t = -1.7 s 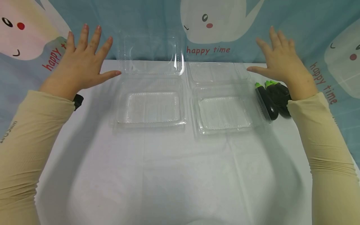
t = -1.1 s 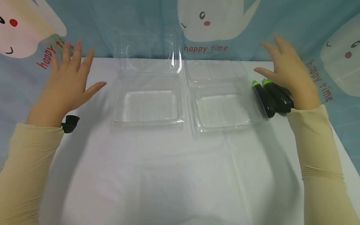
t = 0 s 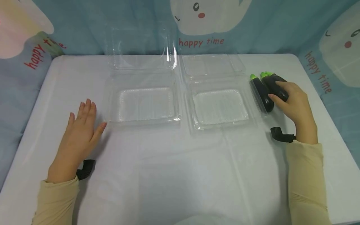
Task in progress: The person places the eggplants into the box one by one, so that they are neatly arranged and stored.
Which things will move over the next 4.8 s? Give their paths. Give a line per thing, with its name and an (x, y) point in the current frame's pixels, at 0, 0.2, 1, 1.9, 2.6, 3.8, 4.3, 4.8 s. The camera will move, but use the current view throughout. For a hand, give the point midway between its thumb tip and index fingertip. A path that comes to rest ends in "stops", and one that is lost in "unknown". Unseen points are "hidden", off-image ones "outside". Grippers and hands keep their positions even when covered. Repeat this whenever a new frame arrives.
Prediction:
dark purple eggplant with green stem: (263, 94) (263, 94) (260, 93) (263, 91) (269, 85) (269, 80) (242, 69) (214, 66)
left hand: (93, 113) (94, 113) (99, 109) unknown
right hand: (273, 87) (268, 90) (264, 94) (265, 92) (273, 88) (273, 84) (250, 75) (222, 71)

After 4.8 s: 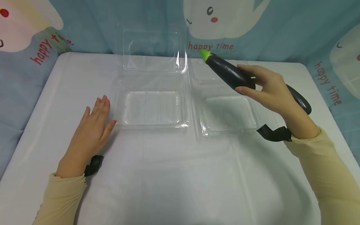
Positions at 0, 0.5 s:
dark purple eggplant with green stem: (229, 72) (197, 73)
right hand: (235, 78) (204, 77)

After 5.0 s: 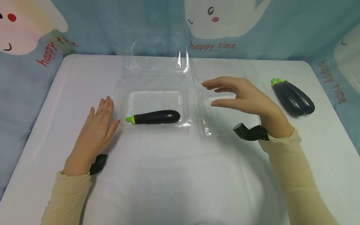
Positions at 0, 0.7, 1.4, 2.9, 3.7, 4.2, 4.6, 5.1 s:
right hand: (205, 95) (254, 90) (290, 85) (295, 94) (291, 98) stops

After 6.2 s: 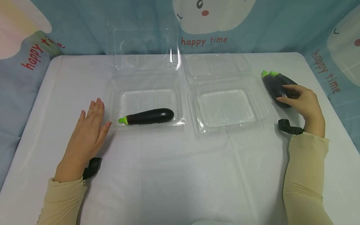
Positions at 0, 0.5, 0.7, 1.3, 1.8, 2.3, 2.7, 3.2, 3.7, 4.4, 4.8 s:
dark purple eggplant with green stem: (276, 90) (276, 90) (277, 90) (276, 89) (278, 87) (283, 82) (285, 78) (286, 75) (286, 73) (281, 73) (279, 72)
right hand: (280, 91) (281, 90) (282, 90) (281, 89) (282, 87) (286, 84) (289, 80) (292, 78) (291, 77) (286, 76) (284, 76)

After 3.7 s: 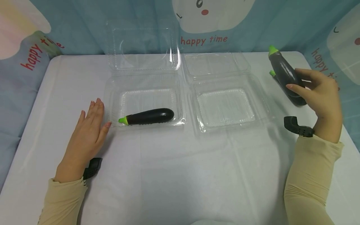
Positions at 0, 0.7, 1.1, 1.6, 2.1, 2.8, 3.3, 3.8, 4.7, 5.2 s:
dark purple eggplant with green stem: (286, 72) (281, 72) (279, 71) (275, 71) (272, 70) (268, 71) (263, 72) (258, 73) (230, 64) (194, 71)
right hand: (291, 76) (286, 75) (285, 75) (281, 75) (278, 75) (275, 77) (271, 79) (267, 82) (237, 71) (205, 74)

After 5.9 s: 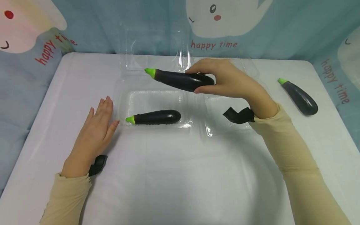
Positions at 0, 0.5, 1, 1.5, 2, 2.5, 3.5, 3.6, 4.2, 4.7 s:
dark purple eggplant with green stem: (181, 81) (163, 88) (157, 96) (157, 100) (157, 101) stops
right hand: (187, 82) (168, 88) (159, 95) (157, 99) (160, 100) (160, 101) (165, 89) (167, 84) (183, 57) (188, 54)

